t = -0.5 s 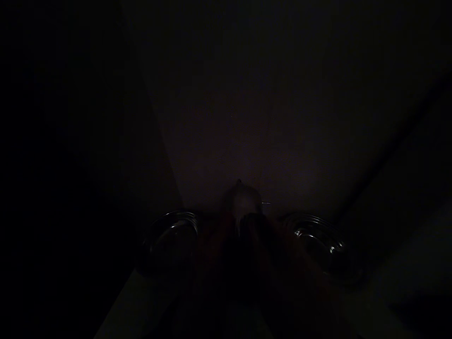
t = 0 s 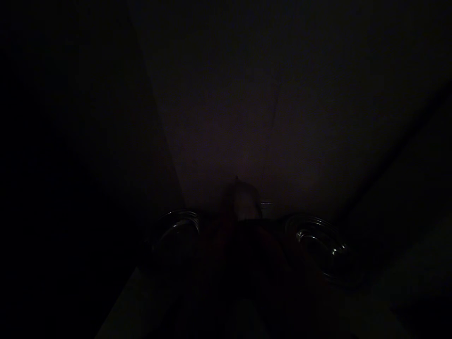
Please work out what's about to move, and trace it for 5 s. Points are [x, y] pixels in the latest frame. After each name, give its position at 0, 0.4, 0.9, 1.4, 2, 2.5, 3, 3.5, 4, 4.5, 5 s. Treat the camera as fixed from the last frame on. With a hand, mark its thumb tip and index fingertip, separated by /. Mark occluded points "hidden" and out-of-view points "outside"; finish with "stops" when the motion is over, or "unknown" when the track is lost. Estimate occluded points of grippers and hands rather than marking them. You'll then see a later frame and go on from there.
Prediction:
dark cloth: [246, 256] [245, 254] [247, 259] [247, 264] [252, 269] [252, 269] [251, 263] [245, 258] [246, 258] [244, 254] [247, 260]
right hand: [261, 260]/[240, 237] [259, 251]/[243, 225] [261, 249]/[243, 225] [262, 246]/[242, 223] [268, 241]/[247, 220] [266, 240]/[248, 216] [263, 242]/[246, 219] [262, 249]/[239, 227] [263, 248]/[244, 224] [267, 248]/[244, 225] [265, 246]/[248, 219]

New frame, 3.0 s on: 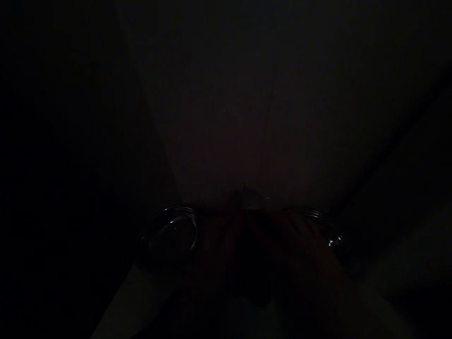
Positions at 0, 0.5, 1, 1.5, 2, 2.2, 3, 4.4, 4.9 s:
dark cloth: [252, 256] [247, 252] [247, 252] [245, 248] [248, 254] [251, 259] [244, 252] [242, 247] [242, 249]
left hand: [239, 211]/[243, 214] [237, 209]/[237, 212] [236, 215]/[236, 213] [236, 210]/[239, 213] [239, 210]/[241, 213] [239, 211]/[240, 214] [235, 209]/[238, 213] [237, 210]/[240, 214] [235, 210]/[234, 215]
right hand: [264, 235]/[246, 213] [263, 242]/[240, 221] [264, 242]/[244, 218] [268, 241]/[245, 219] [266, 239]/[249, 213] [265, 236]/[250, 210] [262, 244]/[240, 220] [259, 242]/[240, 220] [259, 241]/[242, 219]

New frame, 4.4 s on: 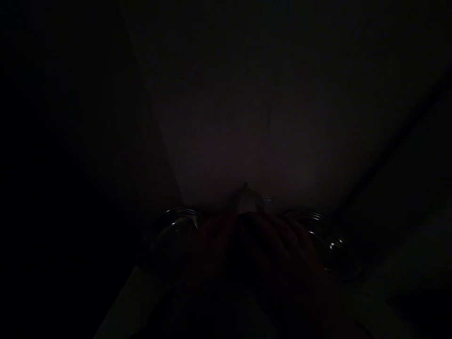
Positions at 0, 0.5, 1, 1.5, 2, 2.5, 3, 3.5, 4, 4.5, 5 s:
small pale cup: [247, 202] [247, 202] [249, 202] [250, 201] [246, 204] [246, 207] [247, 207] [246, 207] [248, 210] [248, 214] [253, 200]
dark cloth: [242, 250] [242, 251] [242, 250] [244, 255] [247, 259] [248, 263] [248, 263] [249, 261] [251, 261] [253, 259] [255, 255]
left hand: [237, 212]/[240, 217] [235, 213]/[234, 218] [235, 211]/[235, 217] [237, 213]/[235, 220] [231, 211]/[229, 218] [233, 210]/[233, 220] [231, 208]/[232, 218] [232, 209]/[232, 220] [238, 212]/[240, 220] stops
right hand: [259, 244]/[240, 222] [259, 244]/[242, 221] [263, 244]/[241, 224] [262, 239]/[247, 214] [263, 235]/[251, 212] [265, 229]/[256, 205] [265, 232]/[254, 206] [268, 224]/[257, 201] [266, 228]/[256, 203] [265, 228]/[253, 205] [260, 233]/[247, 210]

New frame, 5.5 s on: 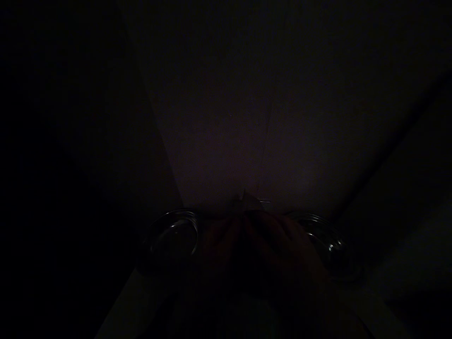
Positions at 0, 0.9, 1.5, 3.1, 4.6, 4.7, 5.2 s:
small pale cup: [249, 203] [250, 207] [252, 204] [247, 203] [251, 213] [253, 203] [252, 205]
dark cloth: [249, 256] [253, 264] [251, 259] [245, 259] [256, 263] [251, 260] [250, 261]
left hand: [240, 219]/[240, 219] [245, 222]/[245, 221] [244, 224]/[244, 222] [231, 220]/[235, 217] [242, 221]/[242, 221] [238, 221]/[237, 218] [237, 219]/[240, 216]
right hand: [256, 238]/[245, 218] [261, 229]/[251, 206] [259, 235]/[247, 214] [254, 239]/[240, 218] [262, 227]/[253, 205] [255, 235]/[245, 214] [256, 236]/[244, 215]

